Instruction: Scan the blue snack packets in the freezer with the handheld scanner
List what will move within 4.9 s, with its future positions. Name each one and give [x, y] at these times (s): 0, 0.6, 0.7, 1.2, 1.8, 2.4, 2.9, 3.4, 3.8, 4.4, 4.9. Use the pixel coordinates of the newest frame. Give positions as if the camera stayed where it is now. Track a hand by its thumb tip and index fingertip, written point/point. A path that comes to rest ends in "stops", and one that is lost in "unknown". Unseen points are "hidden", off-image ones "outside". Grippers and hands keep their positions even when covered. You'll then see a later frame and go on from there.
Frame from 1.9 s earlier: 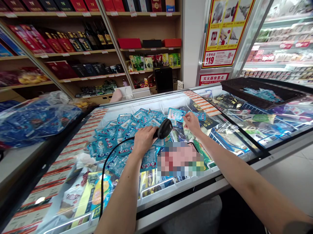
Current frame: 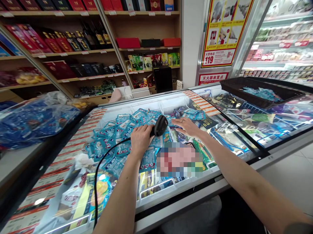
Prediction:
blue snack packet: [170, 121] [176, 122] [175, 122] [175, 121] [178, 115] [177, 115] [177, 116] [177, 116] [176, 116] [185, 113] [184, 114]
right hand: [177, 129]/[172, 123] [185, 121]/[179, 119] [182, 121]/[179, 117] [180, 122]/[180, 117] [182, 119]/[184, 114] [182, 119]/[183, 113] [182, 119]/[183, 114] [182, 119]/[182, 114] [182, 120]/[182, 114] [189, 117]/[190, 111] [185, 121]/[184, 118]

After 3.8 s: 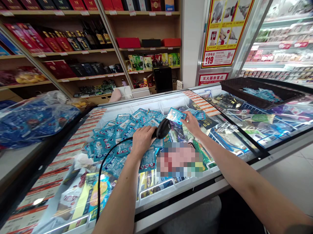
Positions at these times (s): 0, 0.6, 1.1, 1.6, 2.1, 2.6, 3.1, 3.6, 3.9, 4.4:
black handheld barcode scanner: [162, 129] [161, 128] [159, 126] [156, 125] [155, 124] [156, 125] [157, 126] [159, 128] stops
blue snack packet: [176, 116] [185, 114] [184, 114] [189, 112] [191, 112] [191, 112] [191, 112] hidden hidden hidden
blue snack packet: hidden hidden hidden hidden [165, 119] [170, 120] [174, 122] [177, 118] [179, 113] [179, 113]
left hand: [157, 135]/[157, 129] [156, 134]/[155, 128] [153, 134]/[153, 126] [151, 132]/[150, 125] [149, 132]/[149, 125] [150, 133]/[150, 126] [151, 133]/[151, 126] [153, 135]/[153, 128] stops
right hand: [182, 120]/[182, 114] [189, 117]/[191, 111] [185, 121]/[184, 118] [188, 118]/[186, 114] [172, 126]/[167, 121] [175, 125]/[173, 124] [175, 122]/[176, 114] [181, 116]/[183, 114] stops

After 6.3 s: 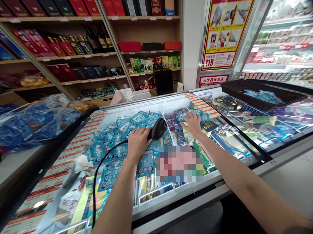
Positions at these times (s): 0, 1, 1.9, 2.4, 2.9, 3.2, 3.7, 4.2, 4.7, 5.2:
black handheld barcode scanner: [158, 129] [146, 125] [147, 125] [153, 128] [160, 132] [160, 132] [160, 132] [156, 129] stops
blue snack packet: hidden [159, 134] [173, 129] [175, 118] [177, 116] [176, 116] [176, 116] [187, 119] [189, 119] [191, 119]
left hand: [151, 136]/[152, 129] [142, 133]/[141, 126] [142, 134]/[142, 126] [146, 136]/[148, 128] [152, 139]/[155, 132] [152, 140]/[155, 131] [152, 139]/[155, 131] [150, 136]/[151, 129] stops
right hand: [184, 121]/[183, 117] [171, 139]/[166, 138] [172, 134]/[174, 124] [179, 120]/[183, 115] [183, 118]/[185, 114] [182, 118]/[185, 115] [182, 119]/[185, 115] [192, 117]/[193, 112] [184, 121]/[183, 122] [175, 128]/[171, 126]

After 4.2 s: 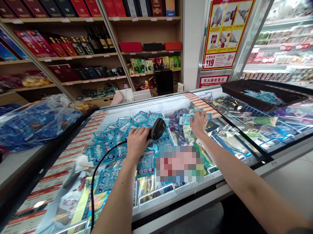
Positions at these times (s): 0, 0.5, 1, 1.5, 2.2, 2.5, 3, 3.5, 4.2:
black handheld barcode scanner: [157, 129] [155, 128] [155, 129] [153, 128] [161, 133] [162, 133] [162, 133] [162, 133] [155, 127]
blue snack packet: hidden hidden [166, 123] [167, 124] [175, 117] [176, 118] [175, 119] [176, 118] [189, 121]
right hand: [193, 117]/[193, 112] [185, 122]/[183, 122] [176, 128]/[171, 126] [170, 145]/[168, 136] [182, 118]/[185, 116] [182, 119]/[183, 117] [181, 120]/[182, 119] [182, 120]/[183, 120] [195, 115]/[196, 113]

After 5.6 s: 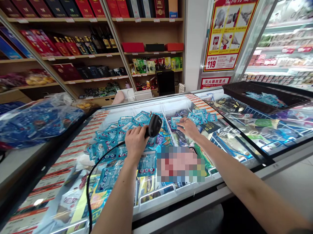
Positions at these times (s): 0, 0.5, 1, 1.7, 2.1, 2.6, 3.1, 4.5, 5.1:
black handheld barcode scanner: [154, 126] [159, 129] [164, 134] [165, 134] [165, 135] [165, 135] [158, 129] [145, 125] [158, 132]
blue snack packet: [178, 122] [177, 123] [180, 120] [179, 121] [179, 121] [178, 121] [186, 119] [190, 119] hidden
blue snack packet: hidden hidden hidden hidden hidden hidden hidden [163, 123] [175, 125]
left hand: [148, 134]/[148, 127] [152, 136]/[152, 129] [156, 140]/[158, 132] [158, 141]/[159, 133] [158, 142]/[159, 133] [158, 141]/[159, 133] [151, 136]/[152, 129] [140, 134]/[139, 127] [150, 140]/[152, 132]
right hand: [178, 127]/[177, 124] [178, 126]/[180, 117] [185, 120]/[184, 115] [184, 121]/[183, 116] [183, 122]/[182, 117] [184, 121]/[183, 116] [188, 119]/[188, 115] [169, 131]/[167, 128] [176, 127]/[175, 122]

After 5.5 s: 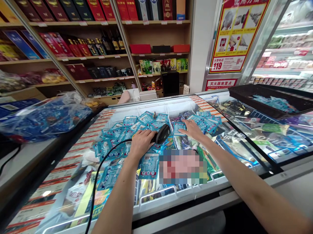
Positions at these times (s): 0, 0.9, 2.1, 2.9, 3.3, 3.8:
black handheld barcode scanner: [162, 135] [167, 135] [169, 137] [167, 135] [164, 132] [162, 130]
blue snack packet: [179, 127] [184, 119] [182, 121] [182, 121] [191, 119] [193, 120]
left hand: [155, 141]/[157, 133] [159, 141]/[161, 133] [160, 143]/[163, 135] [160, 142]/[162, 134] [158, 138]/[159, 131] [155, 137]/[156, 130]
right hand: [179, 130]/[182, 120] [189, 121]/[192, 119] [187, 123]/[191, 123] [187, 122]/[190, 120] [197, 118]/[196, 113] [192, 122]/[193, 119]

